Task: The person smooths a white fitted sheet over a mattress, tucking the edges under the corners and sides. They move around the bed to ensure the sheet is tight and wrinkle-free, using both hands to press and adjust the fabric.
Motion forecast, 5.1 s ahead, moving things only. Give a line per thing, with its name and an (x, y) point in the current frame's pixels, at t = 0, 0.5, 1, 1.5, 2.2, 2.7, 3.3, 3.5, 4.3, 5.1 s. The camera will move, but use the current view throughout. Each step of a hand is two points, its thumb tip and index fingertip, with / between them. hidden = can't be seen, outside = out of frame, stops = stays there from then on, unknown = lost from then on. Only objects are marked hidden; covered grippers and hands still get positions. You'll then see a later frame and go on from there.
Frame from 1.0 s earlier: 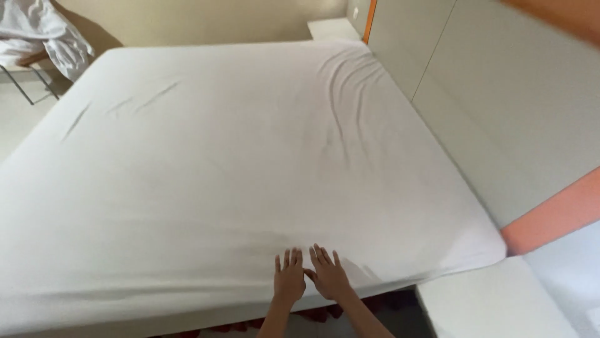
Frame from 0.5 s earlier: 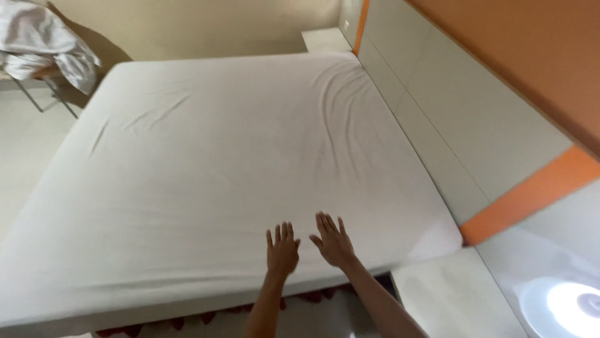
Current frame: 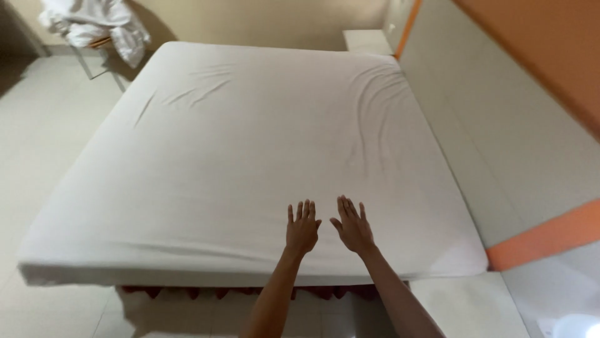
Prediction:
left hand: (318, 220)/(311, 202) (221, 209)/(207, 195) (113, 235)/(90, 227) outside outside outside outside outside outside (51, 5)/outside
right hand: (330, 219)/(339, 197) (223, 210)/(230, 185) (110, 238)/(112, 207) outside outside outside outside outside outside (57, 3)/outside

